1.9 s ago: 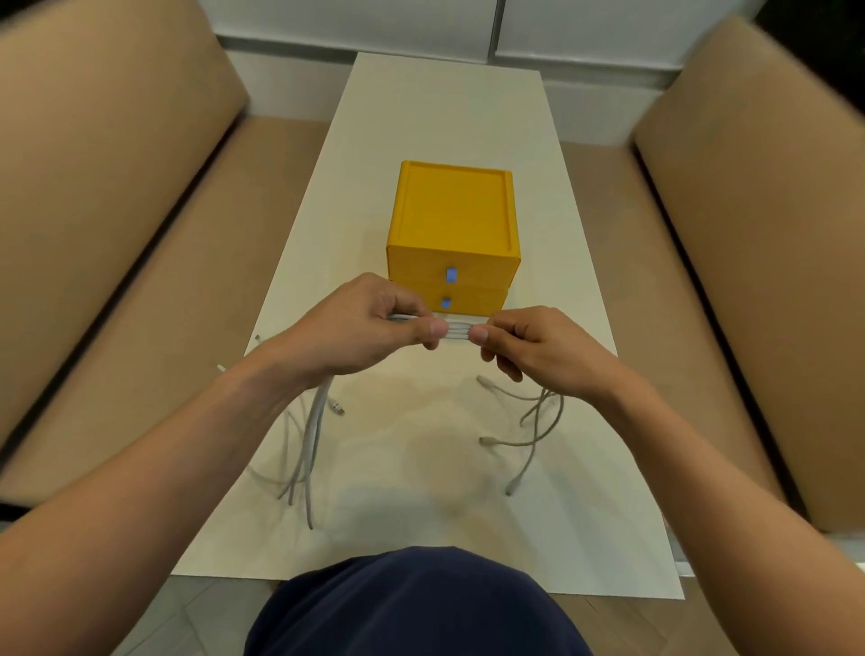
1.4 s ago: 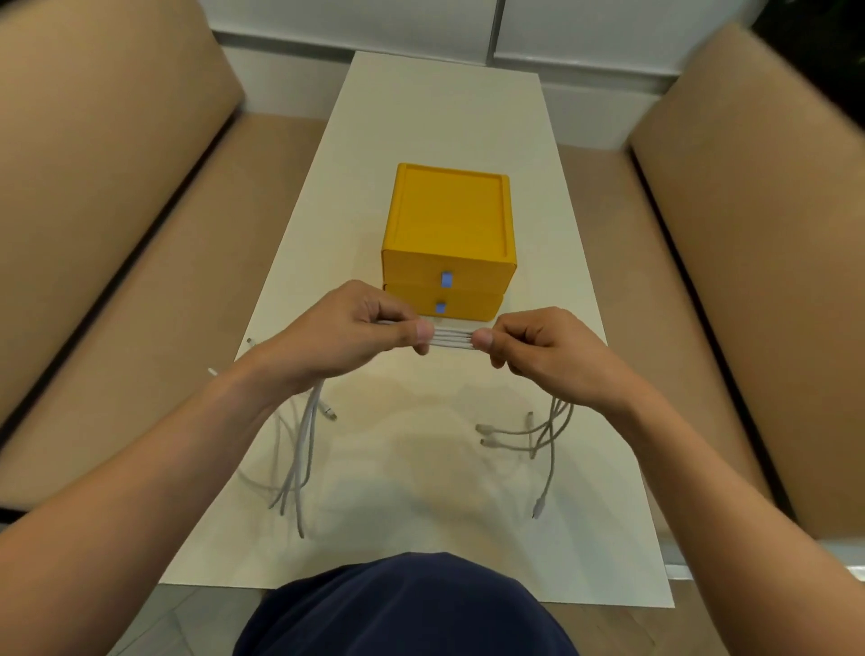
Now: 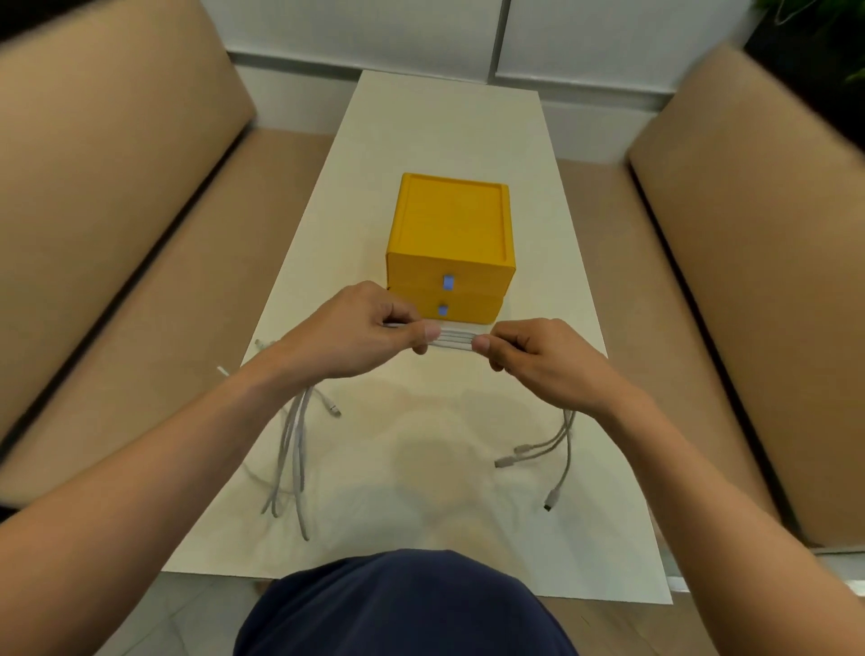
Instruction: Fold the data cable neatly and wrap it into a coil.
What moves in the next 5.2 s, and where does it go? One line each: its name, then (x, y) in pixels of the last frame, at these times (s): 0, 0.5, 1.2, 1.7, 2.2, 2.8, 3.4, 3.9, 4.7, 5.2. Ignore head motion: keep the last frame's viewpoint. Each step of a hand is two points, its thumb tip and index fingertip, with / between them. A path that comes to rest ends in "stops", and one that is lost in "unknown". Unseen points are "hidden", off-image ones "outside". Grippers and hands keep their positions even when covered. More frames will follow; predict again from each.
bundle of white data cables: (456, 338) (451, 337) (456, 333) (457, 325) (461, 317) (457, 330) (448, 342) (462, 347) (453, 331) (470, 328)
left hand: (441, 322)/(426, 350) (429, 320)/(408, 350) (443, 325)/(438, 349) (443, 311)/(426, 339) (441, 305)/(426, 333) (433, 311)/(419, 340) (425, 328)/(409, 359) (458, 333)/(453, 366) (434, 317)/(428, 337) (454, 318)/(440, 343)
right hand: (474, 336)/(497, 372) (476, 337)/(497, 376) (471, 329)/(485, 363) (476, 325)/(495, 353) (487, 319)/(495, 331) (485, 334)/(493, 360) (482, 332)/(491, 363) (468, 341)/(484, 368) (472, 338)/(482, 360) (490, 328)/(502, 355)

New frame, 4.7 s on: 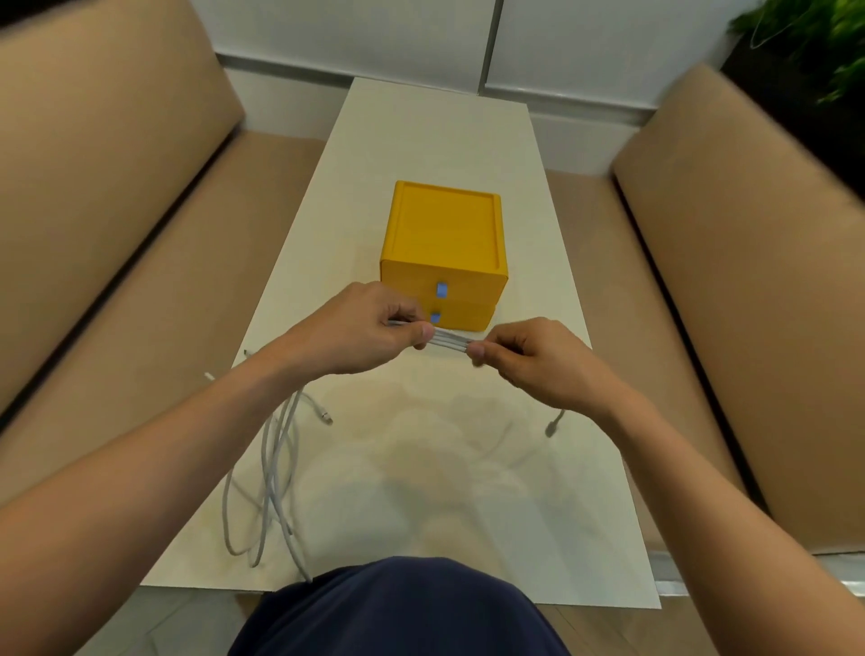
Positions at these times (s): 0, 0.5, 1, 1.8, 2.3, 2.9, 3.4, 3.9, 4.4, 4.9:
bundle of white data cables: (450, 339) (466, 336) (462, 332) (456, 342) (451, 320) (447, 339) (444, 321) (465, 346) (466, 342) (468, 359)
left hand: (431, 325)/(425, 345) (451, 326)/(437, 351) (442, 318)/(425, 344) (426, 316)/(405, 344) (420, 300)/(397, 334) (418, 327)/(410, 353) (413, 308)/(391, 337) (464, 341)/(460, 362) (448, 328)/(437, 349) (453, 344)/(445, 363)
right hand: (469, 346)/(478, 367) (485, 337)/(497, 363) (488, 330)/(499, 342) (492, 349)/(510, 385) (489, 314)/(506, 355) (483, 331)/(491, 367) (481, 316)/(502, 349) (472, 344)/(484, 371) (491, 337)/(490, 352) (493, 362)/(499, 361)

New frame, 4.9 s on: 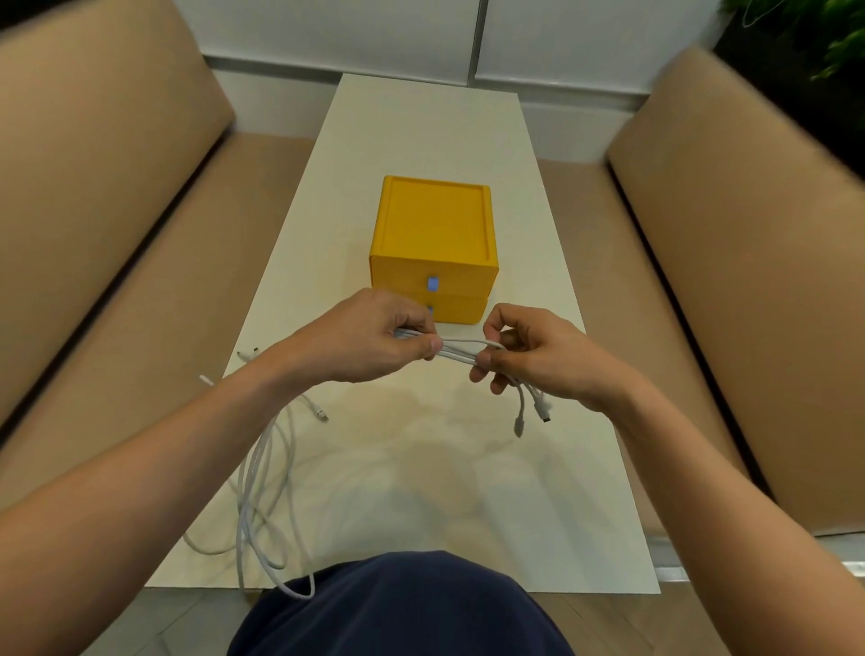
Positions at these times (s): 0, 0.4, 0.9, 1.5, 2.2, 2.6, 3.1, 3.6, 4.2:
bundle of white data cables: (456, 350) (458, 334) (462, 337) (468, 323) (454, 347) (469, 356) (473, 342) (463, 325) (451, 345)
left hand: (440, 337)/(432, 355) (444, 323)/(435, 348) (452, 324)/(437, 342) (452, 305)/(432, 333) (450, 342)/(448, 361) (454, 339)/(441, 361) (464, 330)/(451, 346) (450, 314)/(437, 340) (430, 327)/(425, 351)
right hand: (482, 353)/(487, 352) (475, 331)/(484, 355) (478, 338)/(497, 373) (491, 322)/(509, 362) (465, 338)/(484, 370) (489, 363)/(484, 378) (489, 338)/(505, 369) (481, 324)/(492, 342) (477, 339)/(484, 364)

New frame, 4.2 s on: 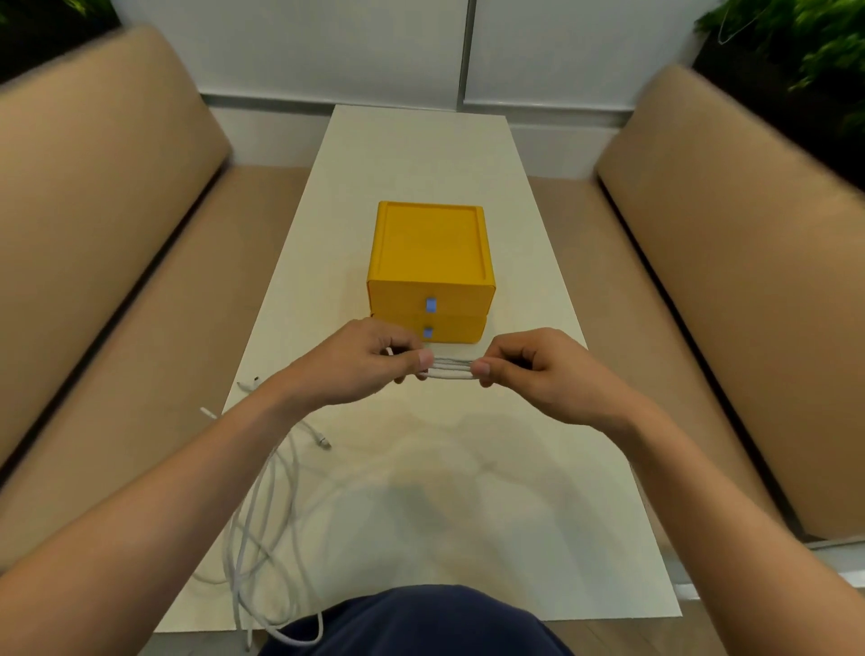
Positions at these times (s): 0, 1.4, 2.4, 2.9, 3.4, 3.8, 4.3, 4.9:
bundle of white data cables: (451, 368) (466, 354) (466, 372) (467, 377) (465, 373) (469, 361) (472, 370) (477, 366)
left hand: (429, 350)/(426, 375) (445, 345)/(442, 367) (449, 360)/(442, 380) (455, 367)/(446, 386) (450, 363)/(443, 384) (454, 350)/(439, 372) (459, 365)/(446, 385) (454, 360)/(443, 378)
right hand: (477, 361)/(486, 385) (501, 352)/(495, 359) (490, 378)/(486, 374) (484, 370)/(484, 376) (484, 371)/(475, 370) (491, 362)/(499, 388) (484, 367)/(496, 387) (509, 384)/(498, 364)

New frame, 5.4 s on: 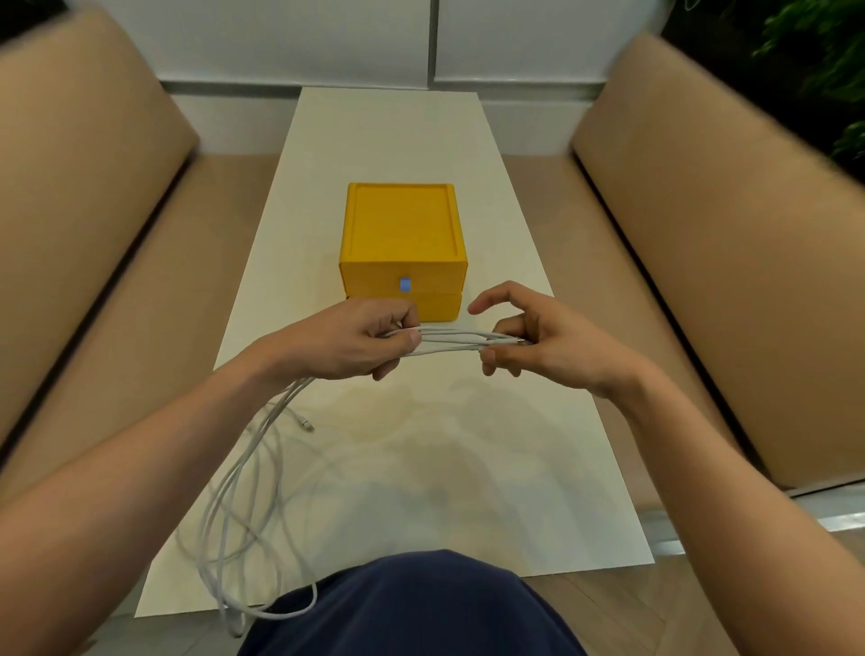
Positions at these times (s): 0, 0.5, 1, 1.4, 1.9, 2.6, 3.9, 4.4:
left hand: (420, 336)/(406, 352) (431, 330)/(421, 346) (417, 325)/(406, 339) (417, 327)/(412, 342) (414, 330)/(401, 348) (436, 338)/(429, 358) (438, 329)/(427, 340) (437, 319)/(423, 337)
right hand: (487, 354)/(474, 316) (476, 350)/(472, 346) (488, 355)/(484, 353) (476, 335)/(482, 318) (482, 337)/(480, 330) (487, 332)/(474, 330) (480, 326)/(472, 312) (472, 328)/(460, 333)

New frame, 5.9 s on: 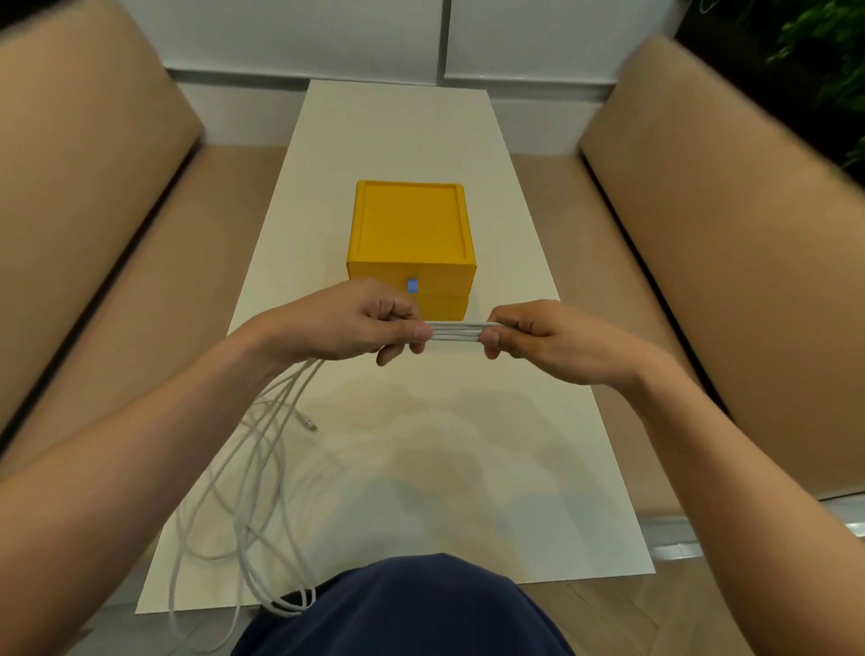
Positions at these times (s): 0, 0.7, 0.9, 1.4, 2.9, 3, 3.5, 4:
bundle of white data cables: (453, 330) (448, 332) (446, 326) (447, 316) (435, 340) (436, 334) (440, 335) (436, 328)
left hand: (431, 328)/(417, 353) (407, 336)/(406, 361) (406, 326)/(403, 352) (410, 311)/(400, 339) (424, 349)/(423, 361) (429, 350)/(420, 358) (409, 329)/(408, 357) (401, 328)/(392, 358)
right hand: (480, 328)/(492, 359) (492, 323)/(515, 354) (497, 316)/(514, 349) (496, 311)/(517, 351) (453, 333)/(468, 354) (453, 330)/(475, 355) (476, 314)/(489, 350) (483, 312)/(515, 341)

